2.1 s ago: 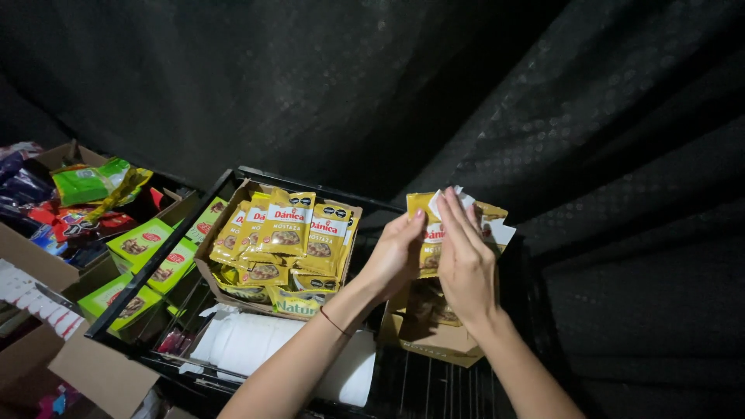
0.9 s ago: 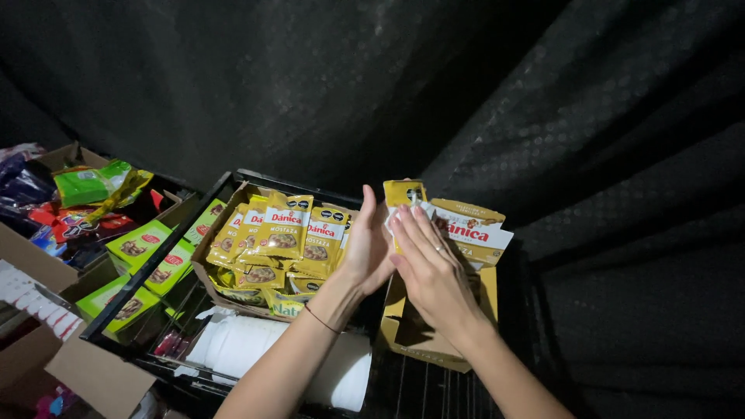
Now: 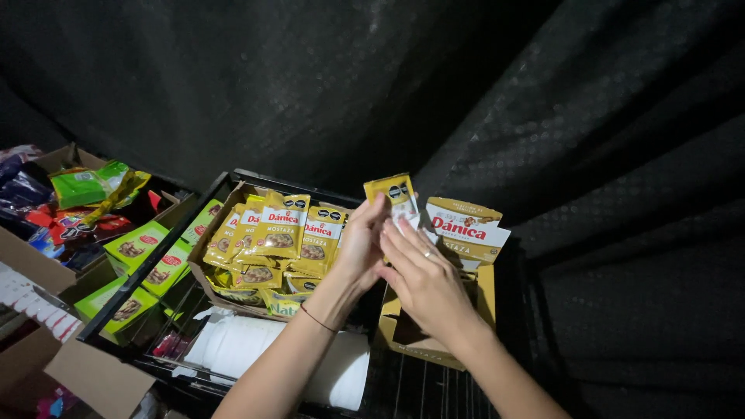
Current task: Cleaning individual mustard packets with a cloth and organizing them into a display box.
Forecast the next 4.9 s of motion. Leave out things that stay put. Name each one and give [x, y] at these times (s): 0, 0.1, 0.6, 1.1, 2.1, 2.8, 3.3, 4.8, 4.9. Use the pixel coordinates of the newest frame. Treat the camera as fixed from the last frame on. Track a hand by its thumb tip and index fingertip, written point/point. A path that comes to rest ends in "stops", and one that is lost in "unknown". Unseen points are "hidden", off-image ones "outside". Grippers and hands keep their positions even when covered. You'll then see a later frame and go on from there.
white cleaning cloth: [403, 223] [403, 231] [396, 248] [396, 220] [435, 197] [449, 202] [414, 210] [444, 218] [428, 218]
yellow Dánica mustard packet: [393, 207] [390, 206] [376, 205] [388, 209] [412, 226] [419, 236] [403, 222] [408, 216] [399, 208]
left hand: [378, 192]/[393, 197] [372, 191]/[392, 192] [347, 183]/[388, 178] [357, 187]/[382, 164] [402, 210]/[424, 190] [391, 206]/[417, 190] [380, 195]/[399, 170] [392, 194]/[423, 187] [378, 190]/[408, 177]
right hand: [380, 272]/[383, 234] [381, 273]/[379, 241] [414, 257]/[391, 248] [408, 252]/[389, 219] [427, 234]/[415, 203] [449, 233]/[439, 200] [414, 240]/[408, 210] [444, 226]/[438, 208] [436, 232]/[424, 213]

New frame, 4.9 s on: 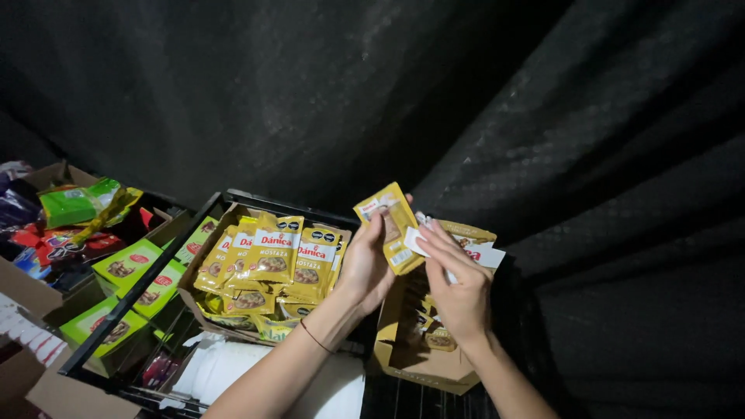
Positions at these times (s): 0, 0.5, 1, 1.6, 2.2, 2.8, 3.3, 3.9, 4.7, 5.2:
white cleaning cloth: [421, 240] [400, 241] [457, 220] [405, 237] [434, 217] [413, 233] [398, 264] [399, 242] [433, 230] [429, 238]
yellow Dánica mustard packet: [392, 229] [379, 216] [392, 224] [389, 214] [413, 249] [400, 265] [382, 234] [379, 234] [415, 267] [395, 243]
left hand: [372, 211]/[402, 198] [358, 203]/[398, 191] [366, 204]/[408, 194] [364, 205]/[407, 200] [403, 225]/[445, 233] [382, 220]/[415, 221] [344, 208]/[380, 198] [359, 206]/[386, 202] [415, 234]/[436, 236] [372, 206]/[406, 202]
right hand: [431, 254]/[418, 235] [408, 266]/[386, 257] [458, 243]/[445, 226] [410, 269]/[391, 247] [432, 257]/[417, 221] [415, 277]/[393, 246] [412, 284]/[390, 278] [408, 271]/[399, 240] [440, 259]/[420, 223] [444, 264]/[417, 234]

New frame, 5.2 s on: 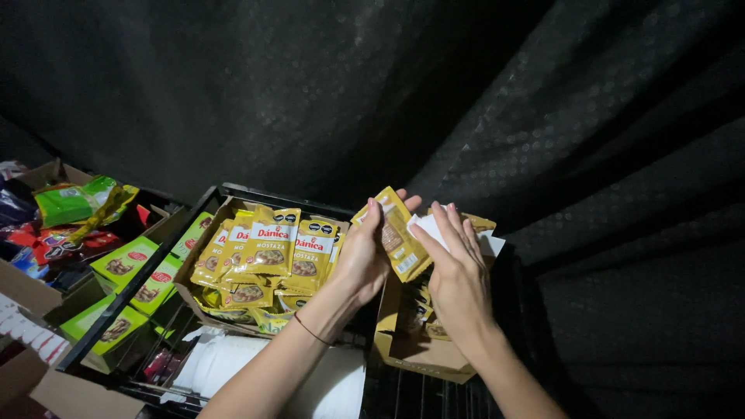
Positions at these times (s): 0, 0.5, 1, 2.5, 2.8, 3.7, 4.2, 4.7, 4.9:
white cleaning cloth: [428, 228] [442, 245] [456, 272] hidden [436, 262] [442, 243] [464, 223] [417, 233] [440, 230]
yellow Dánica mustard packet: [395, 234] [386, 226] [428, 258] [438, 271] hidden hidden hidden hidden hidden
yellow Dánica mustard packet: [269, 242] [269, 242] [269, 242] [269, 242] [269, 242] [291, 184] [421, 246] [415, 239] [422, 243]
left hand: [369, 197]/[405, 192] [358, 196]/[381, 179] [423, 230]/[437, 211] [437, 260]/[435, 254] [375, 229]/[374, 219] [306, 191]/[288, 174] [422, 227]/[423, 217] [395, 208]/[424, 211] [397, 211]/[429, 212]
right hand: [444, 254]/[416, 224] [464, 249]/[442, 242] [433, 263]/[438, 229] [443, 292]/[448, 268] [409, 265]/[425, 235] [443, 243]/[436, 228] [481, 235]/[498, 224] [407, 259]/[419, 223] [438, 236]/[436, 217]

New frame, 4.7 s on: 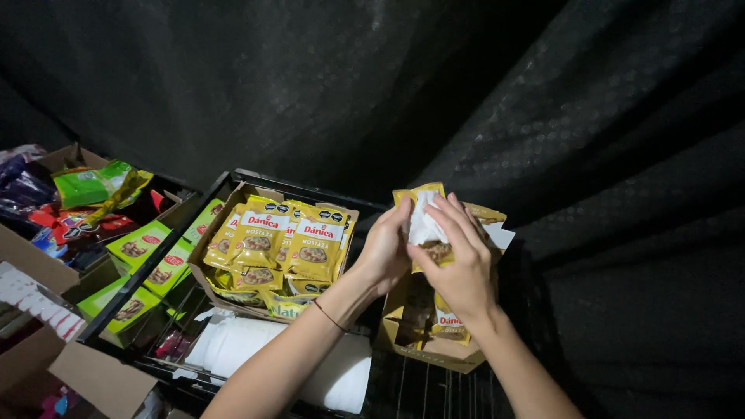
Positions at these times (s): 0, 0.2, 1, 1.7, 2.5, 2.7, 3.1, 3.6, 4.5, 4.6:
white cleaning cloth: [426, 221] [449, 218] [440, 211] [423, 225] [394, 264] [409, 245] [412, 238] [410, 242] [434, 219] [438, 219]
yellow Dánica mustard packet: [424, 227] [430, 231] [429, 239] [420, 254] [407, 217] [405, 214] [419, 221] [414, 229] [424, 243] [429, 247]
left hand: [404, 196]/[434, 200] [407, 199]/[438, 201] [402, 198]/[439, 186] [399, 198]/[447, 191] [372, 179]/[407, 166] [368, 176]/[402, 158] [382, 186]/[427, 172] [381, 186]/[427, 178] [397, 193]/[444, 190] [402, 196]/[449, 194]
right hand: [416, 246]/[429, 211] [447, 225]/[446, 205] [448, 228]/[435, 200] [435, 236]/[419, 207] [407, 268]/[393, 252] [424, 255]/[409, 245] [423, 241]/[403, 226] [420, 245]/[408, 224] [445, 233]/[433, 210] [446, 229]/[435, 207]

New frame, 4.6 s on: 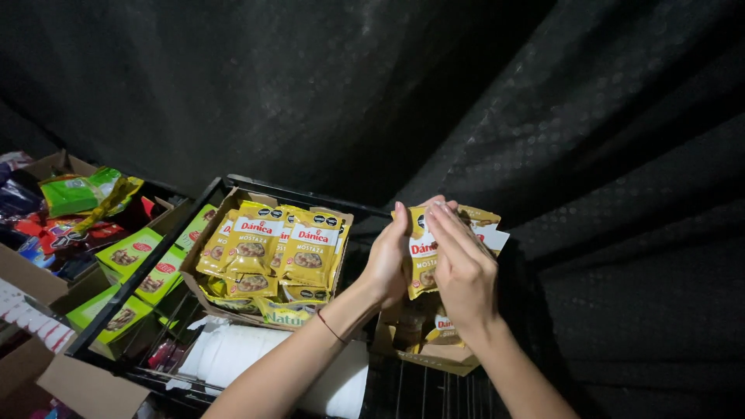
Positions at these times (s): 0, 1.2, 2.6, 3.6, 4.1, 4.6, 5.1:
white cleaning cloth: [432, 222] [436, 245] [426, 240] [419, 242] [450, 231] [424, 237] [445, 249]
yellow Dánica mustard packet: [424, 250] [395, 224] [399, 214] [393, 209] [395, 211] [409, 213] [423, 216]
left hand: [396, 201]/[443, 197] [356, 184]/[388, 166] [375, 191]/[428, 186] [363, 189]/[417, 181] [365, 190]/[420, 186] [363, 188]/[425, 187] [420, 215]/[413, 176]
right hand: [440, 233]/[429, 211] [416, 244]/[418, 221] [431, 238]/[417, 218] [428, 256]/[412, 242] [464, 238]/[447, 217] [406, 248]/[418, 211] [420, 247]/[427, 226]

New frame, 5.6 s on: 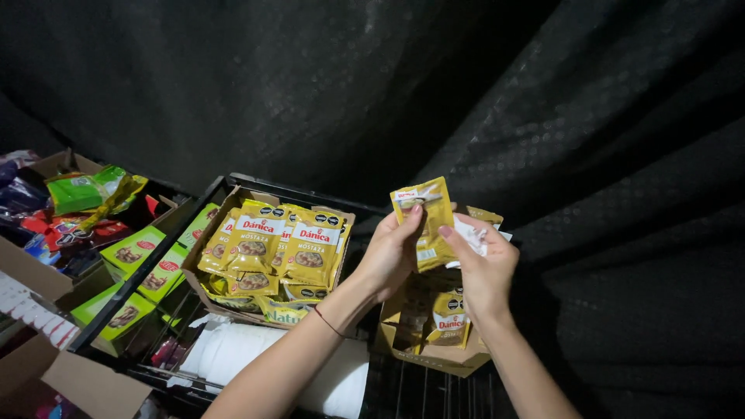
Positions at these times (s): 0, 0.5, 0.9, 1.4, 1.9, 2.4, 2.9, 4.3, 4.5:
white cleaning cloth: [468, 239] [443, 236] [413, 213] [414, 211] [426, 222] [406, 225] [396, 232] [434, 226] [442, 223]
yellow Dánica mustard packet: [426, 223] [434, 239] [432, 227] [436, 225] [422, 224] [406, 214] stops
left hand: [418, 207]/[441, 205] [422, 219]/[442, 215] [386, 197]/[436, 188] [390, 198]/[439, 190] [411, 204]/[433, 188] [381, 190]/[409, 169] [373, 188]/[402, 167] [376, 194]/[416, 186] [379, 195]/[420, 189]
right hand: [445, 232]/[450, 217] [442, 237]/[437, 218] [412, 249]/[410, 206] [412, 252]/[412, 206] [418, 251]/[435, 197] [416, 242]/[408, 210] [408, 258]/[392, 225] [449, 252]/[417, 217] [460, 249]/[431, 212]

